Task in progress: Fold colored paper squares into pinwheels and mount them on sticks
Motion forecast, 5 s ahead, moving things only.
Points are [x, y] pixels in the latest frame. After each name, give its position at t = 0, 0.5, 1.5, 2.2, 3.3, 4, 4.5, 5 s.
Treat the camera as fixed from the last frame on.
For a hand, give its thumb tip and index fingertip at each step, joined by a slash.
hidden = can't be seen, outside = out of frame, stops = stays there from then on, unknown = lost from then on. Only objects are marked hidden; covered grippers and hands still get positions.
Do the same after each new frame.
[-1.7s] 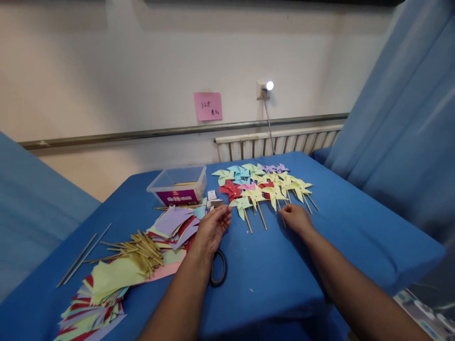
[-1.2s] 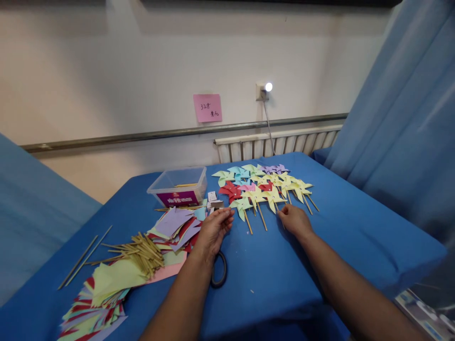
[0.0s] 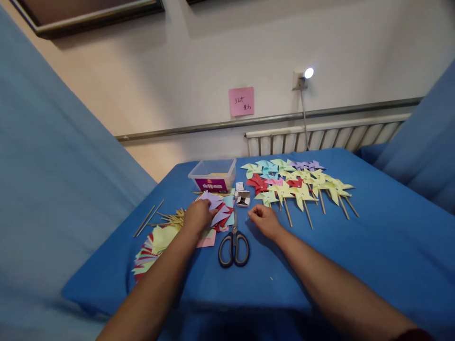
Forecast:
purple paper square: [210, 200] [208, 196] [258, 196] [255, 196] [246, 208] [211, 210] hidden hidden
yellow slit paper square: hidden [209, 200] [209, 200] [209, 200] [209, 202] [191, 192] [208, 207] [211, 205]
stack of slit colored paper squares: [216, 209] [216, 209] [216, 209] [216, 209] [210, 205] [191, 195] [205, 211] [206, 203]
left hand: [218, 210]/[212, 213] [208, 201]/[207, 204] [248, 201]/[252, 195] [248, 194]/[245, 190] [210, 213]/[208, 211] [189, 199]/[190, 197] [215, 220]/[213, 215] [208, 208]/[209, 212]
right hand: [249, 213]/[251, 218] [246, 217]/[248, 220] [263, 191]/[259, 190] [260, 195]/[257, 193] [251, 213]/[252, 208] [220, 210]/[221, 210] [232, 214]/[231, 207] [245, 220]/[243, 220]

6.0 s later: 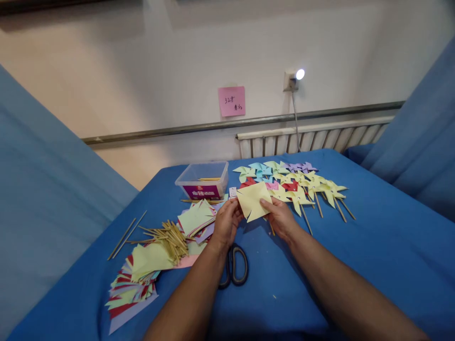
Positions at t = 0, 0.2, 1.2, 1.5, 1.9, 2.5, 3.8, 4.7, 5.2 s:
yellow slit paper square: [254, 201] [255, 201] [258, 199] [258, 199] [258, 199] [239, 205] [244, 206] [244, 206] [252, 217]
left hand: [240, 200]/[242, 198] [243, 202]/[245, 205] [256, 220]/[252, 212] [252, 217]/[252, 214] [256, 224]/[255, 216] [242, 205]/[240, 198] [252, 211]/[250, 200] [253, 212]/[250, 201] [251, 223]/[253, 218]
right hand: [261, 200]/[257, 197] [261, 199]/[257, 198] [264, 197]/[261, 193] [265, 197]/[262, 194] [264, 197]/[261, 194] [258, 211]/[255, 196] [254, 213]/[255, 218] [254, 213]/[254, 218] unknown

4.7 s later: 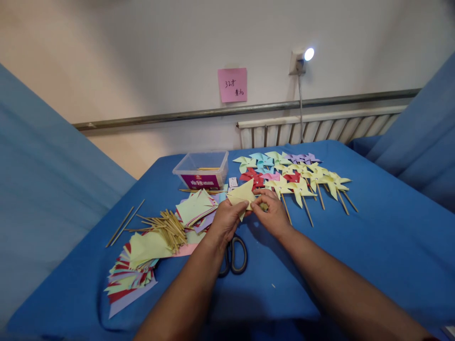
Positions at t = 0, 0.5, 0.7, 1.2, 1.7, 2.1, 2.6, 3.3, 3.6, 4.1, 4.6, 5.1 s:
yellow slit paper square: [243, 196] [252, 207] [252, 210] [253, 198] [251, 199] [251, 199] [252, 200] [244, 197] [243, 196] [244, 198] stops
left hand: [252, 203]/[249, 192] [250, 213]/[253, 209] [251, 217]/[253, 212] [252, 202]/[252, 200] [252, 205]/[251, 205] [252, 203]/[248, 207] [253, 203]/[249, 207] [244, 200]/[244, 195] [243, 200]/[242, 195] [250, 202]/[246, 207] [252, 203]/[246, 210] [252, 204]/[246, 211]

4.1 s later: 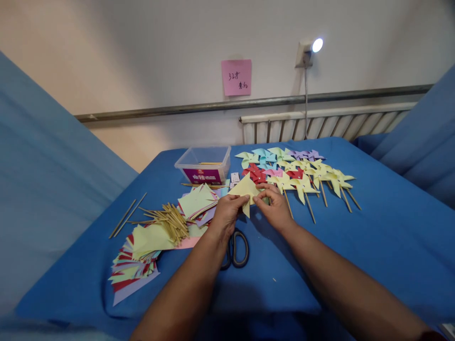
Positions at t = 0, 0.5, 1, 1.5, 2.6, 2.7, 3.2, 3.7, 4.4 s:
yellow slit paper square: [246, 192] [247, 193] [247, 194] [248, 193] [258, 193] [257, 194] [250, 195] [245, 192] [246, 193]
left hand: [252, 197]/[248, 202] [254, 197]/[247, 204] [254, 199]/[248, 206] [254, 199]/[248, 207] [255, 196]/[255, 193] [256, 197]/[256, 193] [250, 195]/[248, 189] stops
right hand: [255, 197]/[257, 203] [254, 198]/[257, 203] [255, 198]/[257, 204] [254, 199]/[258, 204] [259, 192]/[263, 187] [258, 193]/[263, 187] [261, 194]/[265, 180] [250, 204]/[249, 203] [256, 202]/[250, 199]

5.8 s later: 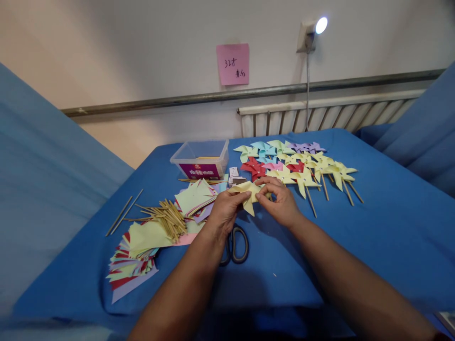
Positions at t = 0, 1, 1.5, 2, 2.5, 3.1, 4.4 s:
yellow slit paper square: [248, 194] [249, 197] [257, 209] [257, 189] [256, 190] [244, 189] [255, 190]
left hand: [255, 194]/[252, 191] [256, 196]/[255, 192] [256, 210]/[258, 207] [255, 193]/[253, 190] [258, 194]/[256, 187] [247, 190]/[245, 185] [259, 195]/[256, 193]
right hand: [258, 195]/[261, 201] [258, 195]/[261, 196] [256, 206]/[256, 191] [257, 189]/[262, 182] [256, 188]/[263, 184] [266, 182]/[267, 180] [262, 198]/[265, 202]

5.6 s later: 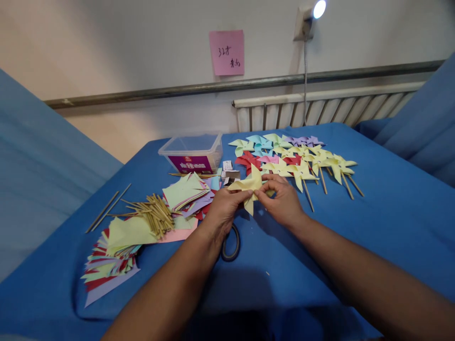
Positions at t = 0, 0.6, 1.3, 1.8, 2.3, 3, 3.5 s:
yellow slit paper square: [252, 187] [252, 187] [253, 188] [217, 168] [205, 167] [209, 168] [211, 169]
left hand: [257, 194]/[254, 187] [257, 194]/[255, 187] [256, 194]/[254, 192] [222, 172]/[220, 167] [210, 170]/[205, 166] [213, 173]/[212, 167] [214, 172]/[213, 168]
right hand: [256, 191]/[259, 196] [257, 192]/[259, 197] [257, 192]/[259, 198] [267, 183]/[268, 178] [239, 188]/[237, 189] [231, 186]/[229, 183] [234, 179]/[232, 178]

